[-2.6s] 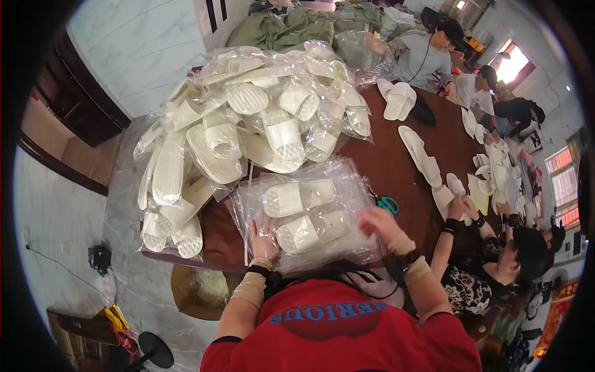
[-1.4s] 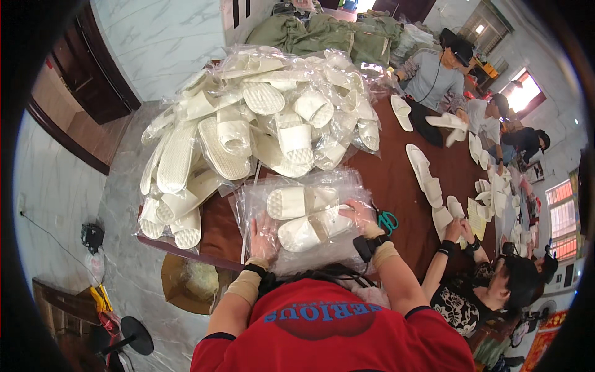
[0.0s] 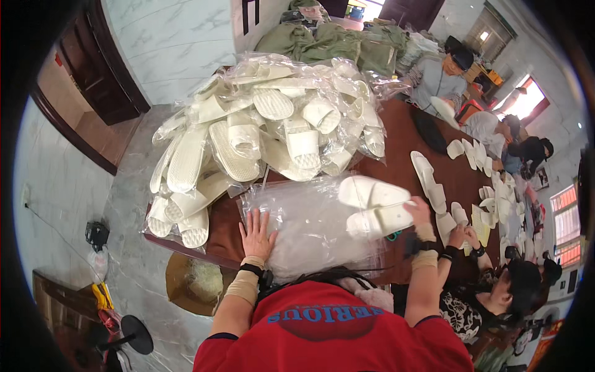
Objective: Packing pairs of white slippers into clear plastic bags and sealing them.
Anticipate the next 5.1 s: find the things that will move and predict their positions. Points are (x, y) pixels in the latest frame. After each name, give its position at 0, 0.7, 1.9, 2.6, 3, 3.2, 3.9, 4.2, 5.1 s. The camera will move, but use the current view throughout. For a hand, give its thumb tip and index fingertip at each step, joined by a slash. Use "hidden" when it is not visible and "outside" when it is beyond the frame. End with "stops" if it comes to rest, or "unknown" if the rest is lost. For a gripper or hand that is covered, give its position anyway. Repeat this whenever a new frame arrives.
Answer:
pair of white slippers: (375, 206) (313, 226) (308, 225) stops
teal-handled scissors: (393, 235) (393, 235) (396, 232) (382, 213) (330, 227) (322, 225) (344, 207) (383, 223) (387, 224)
left hand: (276, 233)/(267, 212) (276, 232)/(268, 212) (288, 225)/(287, 226) (290, 225)/(290, 227) (290, 226)/(290, 227) (290, 225)/(290, 227) (271, 225)/(273, 227) (169, 251)/(171, 250) (297, 222)/(298, 219)
right hand: (401, 205)/(404, 200) (341, 225)/(346, 219) (381, 241)/(389, 226) (369, 226)/(377, 203) (328, 237)/(326, 216) (323, 236)/(322, 217) (345, 216)/(350, 200) (385, 227)/(389, 218) (308, 219)/(305, 221)

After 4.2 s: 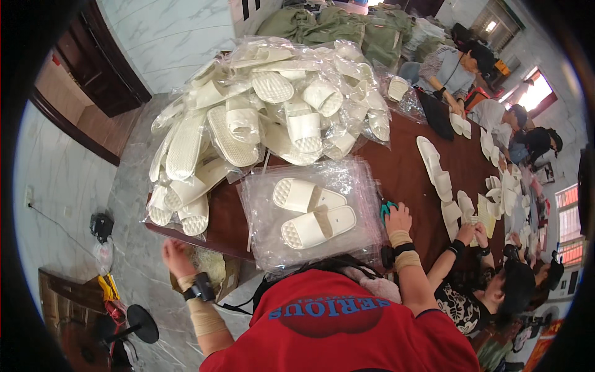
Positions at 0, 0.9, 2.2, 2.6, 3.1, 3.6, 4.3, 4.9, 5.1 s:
pair of white slippers: (313, 212) (313, 212) (316, 215) (310, 201) (374, 162) (416, 175) stops
pair of white slippers: (235, 132) (235, 132) (235, 132) (235, 132) (235, 132) (236, 134) (284, 190) (290, 191) (299, 171)
clear plastic bag: (235, 135) (235, 135) (235, 135) (235, 135) (235, 135) (236, 138) (280, 192) (286, 191) (297, 172)
left hand: (168, 240)/(171, 240) (296, 209)/(297, 205) (285, 220)/(276, 198) (288, 224)/(280, 199) (283, 225)/(269, 199) (238, 161)/(231, 162) (255, 221)/(249, 211) (263, 194)/(259, 187) (282, 197)/(285, 186)
right hand: (388, 214)/(392, 204) (307, 205)/(304, 207) (331, 231)/(332, 220) (332, 218)/(328, 216) (383, 187)/(383, 178) (367, 214)/(369, 204) (363, 225)/(362, 209) stops

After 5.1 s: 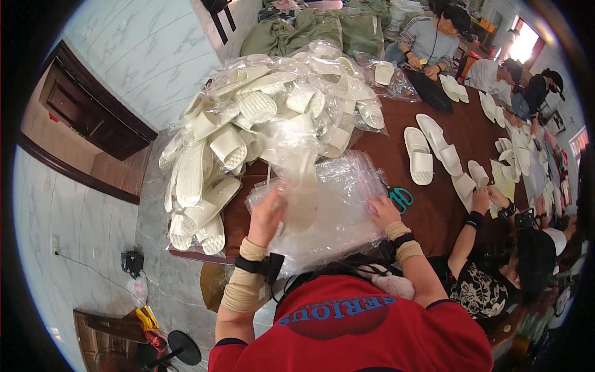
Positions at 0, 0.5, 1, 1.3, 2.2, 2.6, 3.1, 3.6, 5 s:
pair of white slippers: (296, 177) (313, 218) (315, 214) (318, 214) (314, 213) (317, 214) (319, 211) (319, 217) (316, 213)
clear plastic bag: (294, 179) (319, 217) (319, 214) (322, 214) (323, 211) (321, 213) (322, 212) (320, 217) (318, 217)
left hand: (282, 205)/(282, 194) (285, 237)/(285, 230) (279, 216)/(274, 218) (282, 218)/(276, 220) (277, 221)/(276, 223) (276, 220)/(275, 220) (283, 225)/(274, 221) (282, 226)/(274, 220) (280, 234)/(269, 217)
right hand: (373, 214)/(370, 202) (385, 198)/(385, 194) (350, 206)/(347, 207) (368, 204)/(366, 197) (384, 186)/(386, 185) (346, 205)/(348, 199) (340, 193)/(337, 196) (339, 190)/(336, 193) (337, 198)/(338, 192)

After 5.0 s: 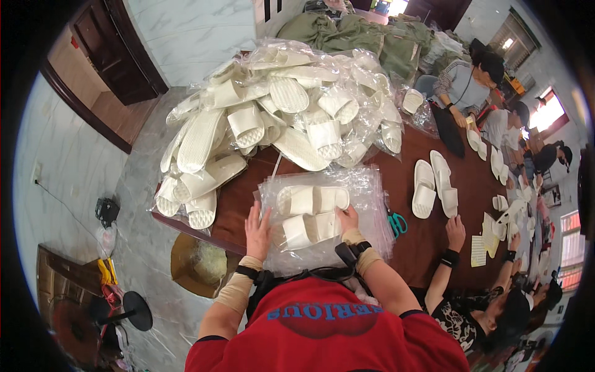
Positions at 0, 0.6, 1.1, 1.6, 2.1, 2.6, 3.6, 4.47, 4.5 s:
pair of white slippers: (311, 215) (416, 191) (389, 206) (437, 223) stops
pair of white slippers: (330, 123) (330, 123) (330, 123) (330, 123) (335, 127) (313, 202) (306, 217) (327, 210) (324, 210)
clear plastic bag: (332, 126) (332, 126) (332, 126) (332, 126) (342, 129) (308, 212) (303, 223) (313, 217) (312, 218)
left hand: (271, 226)/(266, 206) (280, 232)/(274, 211) (277, 234)/(272, 214) (280, 234)/(274, 213) (281, 235)/(274, 215) (285, 240)/(282, 225) (283, 234)/(278, 213) (279, 234)/(274, 213) (278, 234)/(274, 213)
right hand: (335, 206)/(337, 200) (442, 200)/(445, 198) (410, 207)/(414, 208) (399, 127)/(400, 122) (362, 104)/(365, 110) (324, 239)/(321, 234) (337, 208)/(328, 200) (331, 210)/(328, 208) (327, 211)/(324, 208)

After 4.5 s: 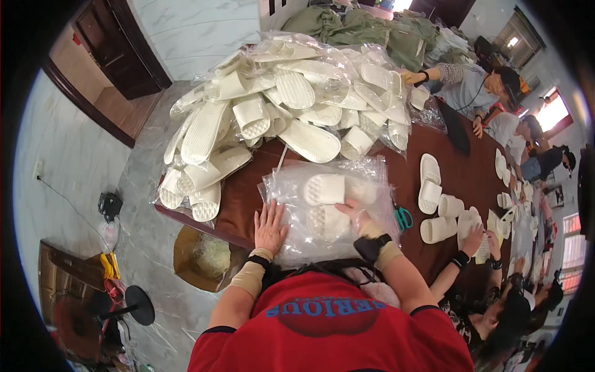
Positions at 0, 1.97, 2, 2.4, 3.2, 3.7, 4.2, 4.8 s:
teal-handled scissors: (402, 217) (402, 217) (402, 217) (399, 210) (396, 220) (372, 218) (387, 209) (402, 200)
left hand: (286, 227)/(282, 205) (284, 223)/(283, 203) (282, 223)/(282, 203) (319, 213)/(323, 208) (347, 185)/(346, 184) (345, 187)/(344, 186) (258, 174)/(262, 172) (155, 248)/(152, 245)
right hand: (336, 204)/(333, 202) (340, 206)/(338, 197) (344, 204)/(343, 196) (397, 215)/(402, 207) (389, 225)/(397, 208) (365, 225)/(371, 213) (388, 193)/(393, 189) (347, 217)/(344, 214)

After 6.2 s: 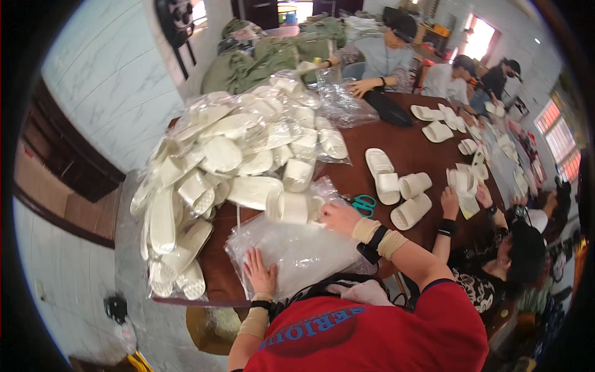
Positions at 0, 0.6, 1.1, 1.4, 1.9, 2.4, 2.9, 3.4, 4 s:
pair of white slippers: (296, 207) (379, 142) stops
bagged pair of white slippers: (331, 141) (331, 141) (323, 149) (336, 167) (299, 254) (301, 254) (304, 253) (304, 248) (303, 246)
left hand: (274, 266)/(256, 250) (274, 267)/(257, 251) (277, 267)/(260, 253) (275, 266)/(257, 251) (275, 267)/(258, 251) (269, 267)/(257, 250) (272, 267)/(260, 251) (270, 267)/(260, 256) (262, 268)/(254, 253)
right hand: (327, 228)/(322, 222) (342, 153)/(342, 144) (332, 135)/(335, 136) (345, 136)/(346, 138) (323, 256)/(319, 248) (335, 233)/(334, 233) (334, 237)/(332, 229) (329, 234)/(332, 220) (330, 235)/(331, 227)

